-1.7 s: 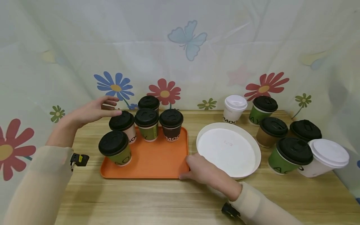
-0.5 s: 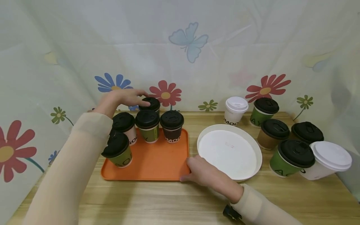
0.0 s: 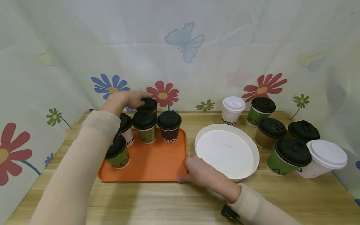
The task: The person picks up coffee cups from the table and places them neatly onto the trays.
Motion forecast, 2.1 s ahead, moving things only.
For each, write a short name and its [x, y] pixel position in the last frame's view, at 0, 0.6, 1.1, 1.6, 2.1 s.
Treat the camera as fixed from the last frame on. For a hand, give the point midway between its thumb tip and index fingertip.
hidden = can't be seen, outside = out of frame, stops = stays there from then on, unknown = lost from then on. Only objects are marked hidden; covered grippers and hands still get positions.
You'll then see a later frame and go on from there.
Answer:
dark brown coffee cup with black lid: [148, 107] [149, 107] [149, 106] [150, 103] [152, 98]
left hand: [153, 101] [157, 103] [156, 104] [157, 98] [159, 91]

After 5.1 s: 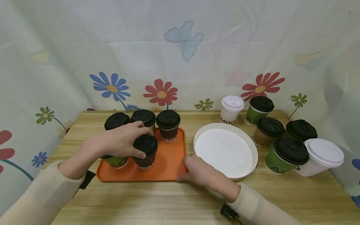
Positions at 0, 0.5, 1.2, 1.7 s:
left hand: [154, 146] [150, 143] [132, 124] [100, 113]

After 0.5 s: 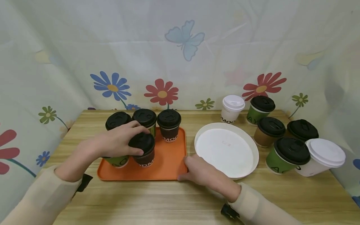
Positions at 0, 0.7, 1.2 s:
left hand: [151, 143] [133, 124] [101, 113]

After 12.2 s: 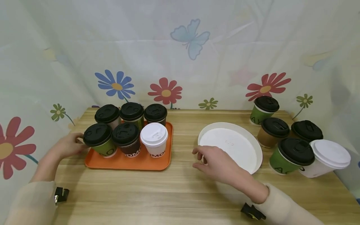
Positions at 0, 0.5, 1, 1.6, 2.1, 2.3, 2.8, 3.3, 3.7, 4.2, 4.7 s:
white round tray: [230, 149] [230, 149] [230, 149] [230, 149] [224, 148] [223, 147] [217, 147] [217, 148] [218, 151] stops
right hand: [195, 160] [212, 164] [214, 168] [213, 169] [211, 169] [208, 167] [202, 167] [204, 166] [226, 157] [268, 155] [327, 148]

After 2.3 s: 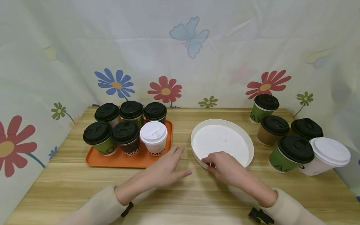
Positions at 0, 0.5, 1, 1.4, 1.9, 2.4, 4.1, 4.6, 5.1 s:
large white coffee cup with white lid: [325, 156] [325, 156] [325, 156] [325, 156] [325, 156] [325, 156] hidden hidden [315, 172]
left hand: [191, 156] [195, 144] [194, 145] [196, 146] [198, 148] stops
right hand: [208, 165] [202, 165] [203, 164] [225, 155] [268, 153] [326, 146] unknown

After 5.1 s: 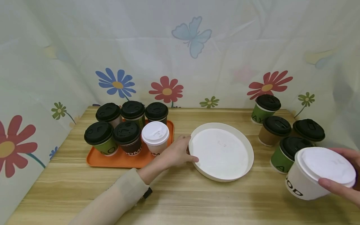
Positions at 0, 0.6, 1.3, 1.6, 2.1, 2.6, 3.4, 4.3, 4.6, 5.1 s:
large white coffee cup with white lid: [318, 173] [252, 152] [217, 141] [206, 138] [200, 137] stops
large green coffee cup with black lid: [290, 154] [290, 154] [290, 154] [290, 154] [290, 154] [290, 154] [290, 154] [289, 153] [288, 153] [274, 137]
right hand: [318, 157] [257, 142] [220, 133] [208, 130] [203, 128] [213, 129] [263, 150] [288, 144] [289, 143] [274, 132]

